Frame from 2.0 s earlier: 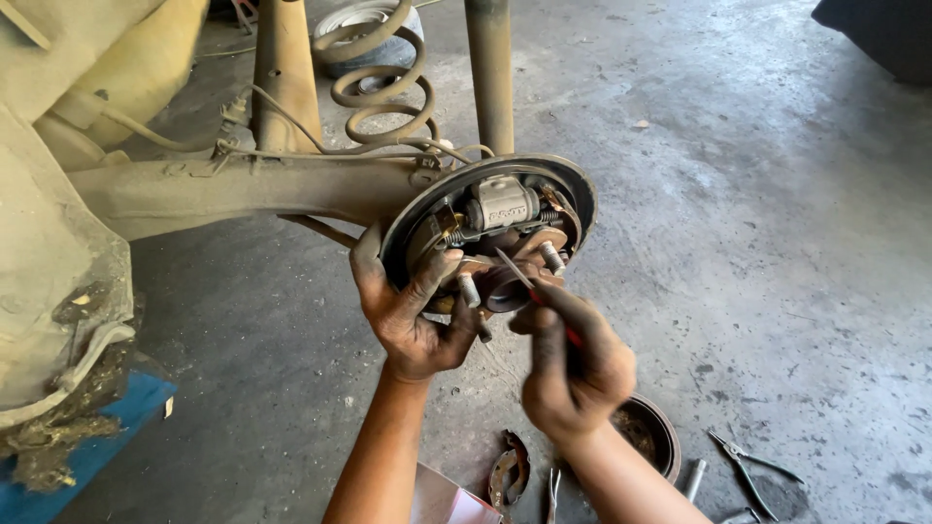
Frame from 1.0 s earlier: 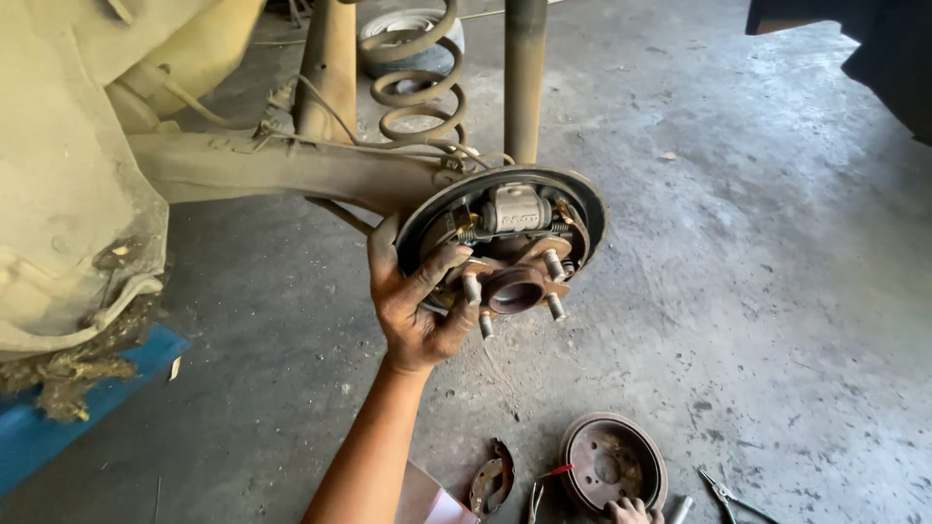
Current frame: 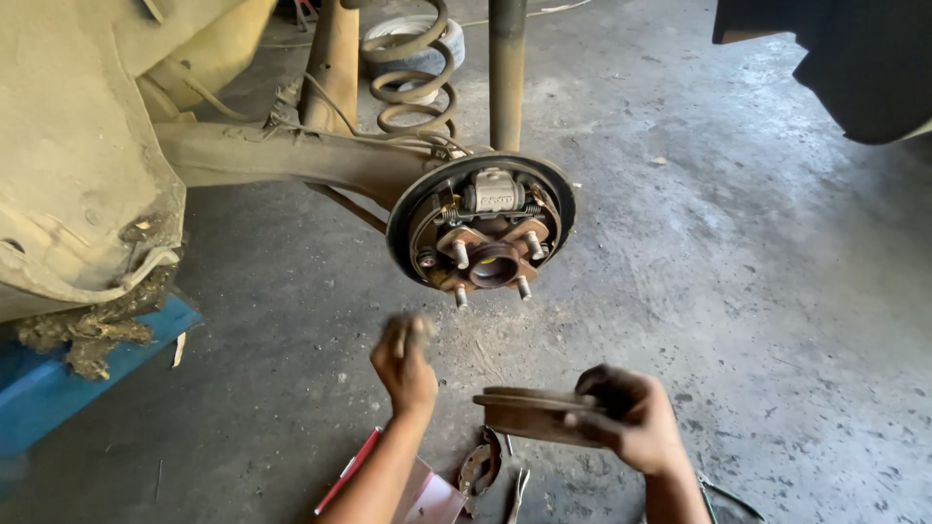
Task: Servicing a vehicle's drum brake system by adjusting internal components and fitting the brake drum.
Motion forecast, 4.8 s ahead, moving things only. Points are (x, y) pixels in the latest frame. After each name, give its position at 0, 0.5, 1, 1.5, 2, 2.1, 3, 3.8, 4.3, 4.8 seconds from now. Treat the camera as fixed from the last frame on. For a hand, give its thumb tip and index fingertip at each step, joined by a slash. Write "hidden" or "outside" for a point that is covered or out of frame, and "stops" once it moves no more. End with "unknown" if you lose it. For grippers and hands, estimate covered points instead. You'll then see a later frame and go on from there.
rusty brake drum: (546, 416) (480, 324) (502, 259) (500, 245) (494, 234) (500, 232) (499, 241) (493, 235) (488, 240) (535, 278)
left hand: (415, 324)/(430, 336) (392, 332)/(354, 268) (446, 249)/(401, 197) (484, 219)/(458, 165) (450, 209)/(424, 162) (434, 206)/(417, 181) (429, 207)/(418, 193) (405, 213)/(386, 188) (391, 244)/(400, 257) (439, 311)/(444, 305)
right hand: (561, 421)/(576, 403) (575, 257)/(583, 251) (599, 209)/(599, 222) (601, 239)/(590, 254) (592, 213)/(578, 192) (596, 215)/(570, 205) (601, 218)/(579, 248) (599, 214)/(583, 193) (596, 227)/(578, 244) (613, 263)/(603, 272)

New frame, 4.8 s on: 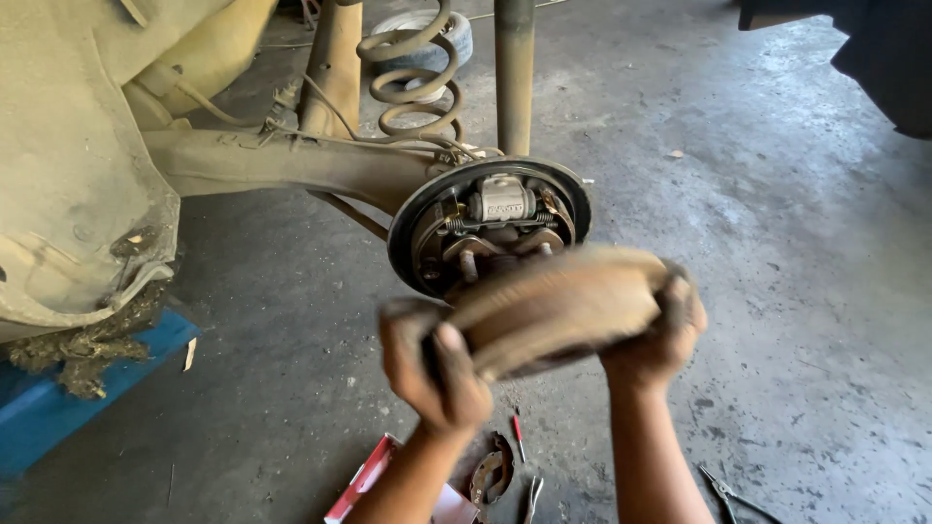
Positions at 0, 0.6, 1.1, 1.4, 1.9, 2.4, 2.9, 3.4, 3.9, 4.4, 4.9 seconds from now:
red-handled screwdriver: (517, 434) (517, 434) (517, 434) (517, 434) (521, 407) (527, 369) (536, 308) (509, 274) (495, 269) (484, 266) (479, 280)
rusty brake drum: (550, 311) (606, 384) (616, 434) stops
left hand: (444, 334)/(449, 325) (490, 282)/(430, 186) (485, 287)/(414, 178) (489, 289)/(433, 178) (479, 273)/(423, 174) (483, 276)/(419, 172) (473, 278)/(421, 177) (473, 285)/(428, 185) (472, 281)/(435, 187) (477, 283)/(446, 186) (470, 283)/(450, 194)
right hand: (634, 272)/(623, 281) (610, 389)/(615, 397) (604, 485)/(601, 463) (542, 458)/(520, 435) (529, 454)/(518, 434) (550, 383)/(548, 383) (532, 314)/(531, 290) (511, 281)/(511, 265) (503, 286)/(505, 261) (498, 290)/(494, 259) (482, 308)/(484, 258)

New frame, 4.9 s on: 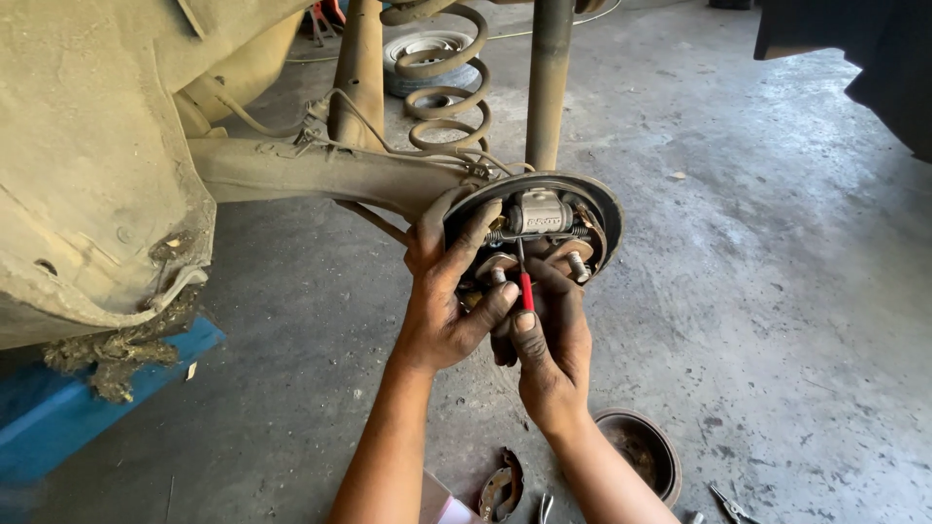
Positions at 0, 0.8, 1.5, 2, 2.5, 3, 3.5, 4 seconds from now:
red-handled screwdriver: (526, 287) (523, 284) (517, 286) (525, 289) (620, 393) (585, 498) stops
rusty brake drum: (635, 458) (635, 458) (635, 458) (635, 458) (635, 458) (630, 465) (628, 453) (589, 447)
left hand: (516, 290)/(499, 203) (505, 285)/(519, 264) (500, 280)/(510, 264) (502, 280)/(511, 267) (513, 291)/(503, 241) (516, 300)/(500, 240) (503, 291)/(509, 249) (468, 288)/(459, 217)
right hand: (527, 314)/(525, 266) (504, 303)/(505, 262) (485, 310)/(516, 263) (487, 311)/(519, 263) (635, 407)/(619, 396) (587, 521)/(614, 477) (611, 495)/(612, 489) (602, 455)/(612, 441)

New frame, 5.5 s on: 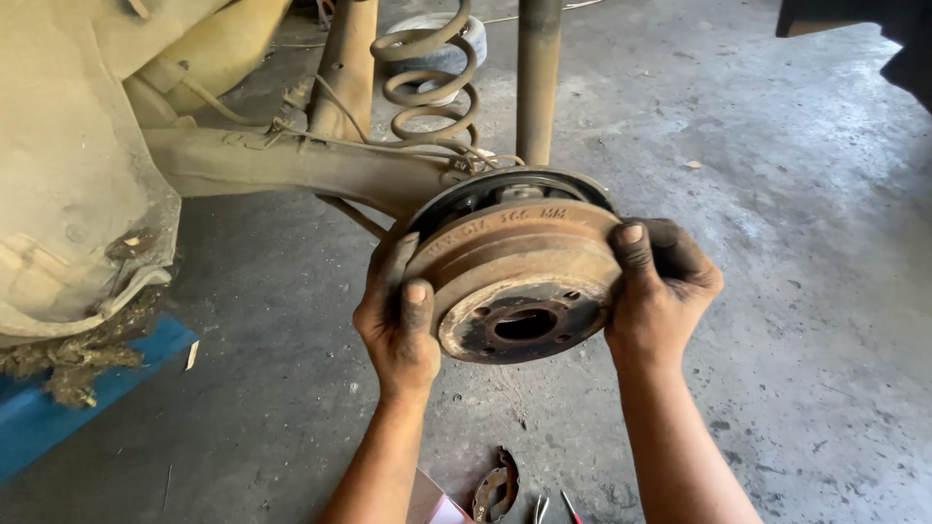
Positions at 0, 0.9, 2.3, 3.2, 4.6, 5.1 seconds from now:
rusty brake drum: (521, 284) (517, 275) (511, 272) (529, 318) (632, 474) (631, 483)
left hand: (421, 287)/(413, 235) (406, 266)/(390, 224) (408, 251)/(418, 229) (404, 285)/(421, 309) (395, 252)/(405, 234) (391, 247)/(406, 241)
right hand: (622, 219)/(625, 231) (623, 205)/(606, 176) (624, 198)/(609, 220) (652, 251)/(639, 261) (592, 499)/(579, 472) unknown

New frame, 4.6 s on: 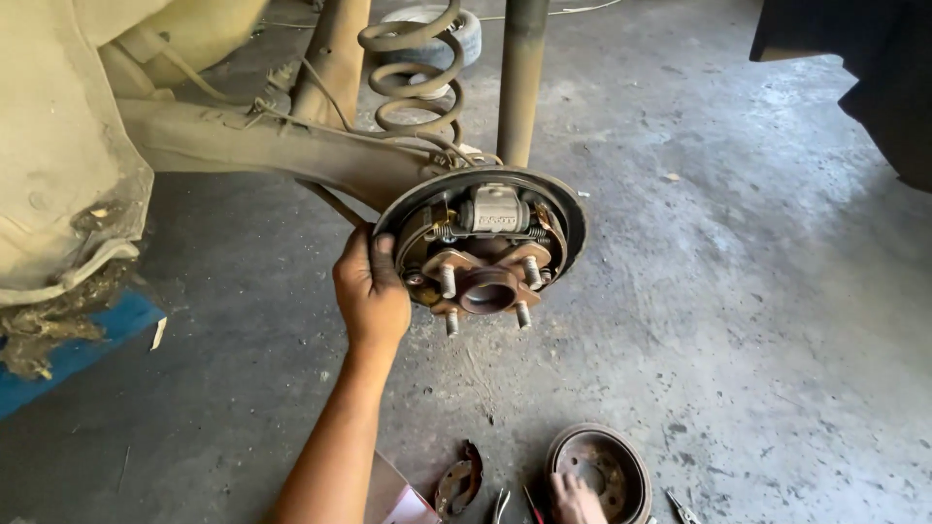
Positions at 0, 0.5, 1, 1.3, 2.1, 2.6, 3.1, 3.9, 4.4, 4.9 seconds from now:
red-handled screwdriver: (533, 507) (533, 507) (518, 510) (507, 512) outside outside (598, 509) (583, 347) (549, 326) (567, 334)
rusty brake drum: (599, 475) (586, 502) stops
left hand: (381, 242)/(392, 224) (378, 236)/(393, 231) (370, 243)/(392, 248) (379, 235)/(397, 248) (443, 236)/(426, 210) (414, 258)/(408, 210) (455, 298)/(393, 254) (461, 300)/(468, 307) (462, 299)/(468, 292) (432, 318)/(426, 322)

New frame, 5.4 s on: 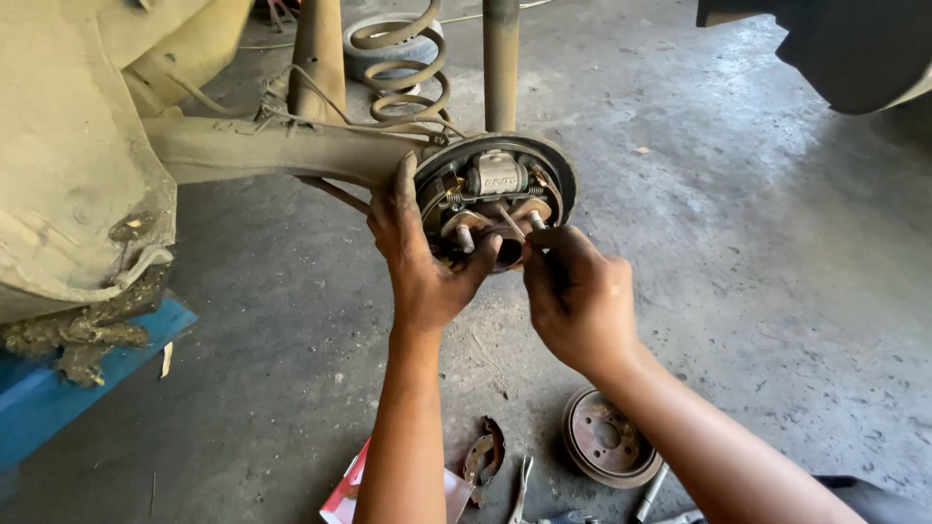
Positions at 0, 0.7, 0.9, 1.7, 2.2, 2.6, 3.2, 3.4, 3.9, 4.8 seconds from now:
red-handled screwdriver: (520, 236) (491, 224) (490, 223) (485, 226) (486, 230) (477, 210) hidden hidden hidden (498, 232)
left hand: (503, 238)/(407, 151) (493, 235)/(407, 152) (485, 246)/(403, 149) (465, 240)/(402, 147) (466, 241)/(402, 148) (455, 231)/(404, 151) (447, 227)/(406, 153) (446, 222)/(405, 161) (442, 229)/(404, 167) (448, 224)/(407, 161)
right hand: (530, 251)/(525, 247) (492, 242)/(501, 242) (485, 241)/(498, 245) (481, 247)/(495, 257) (473, 246)/(493, 255) (461, 238)/(476, 237) (449, 246)/(470, 221) (443, 253)/(465, 217) (447, 258)/(468, 225) (503, 254)/(496, 232)

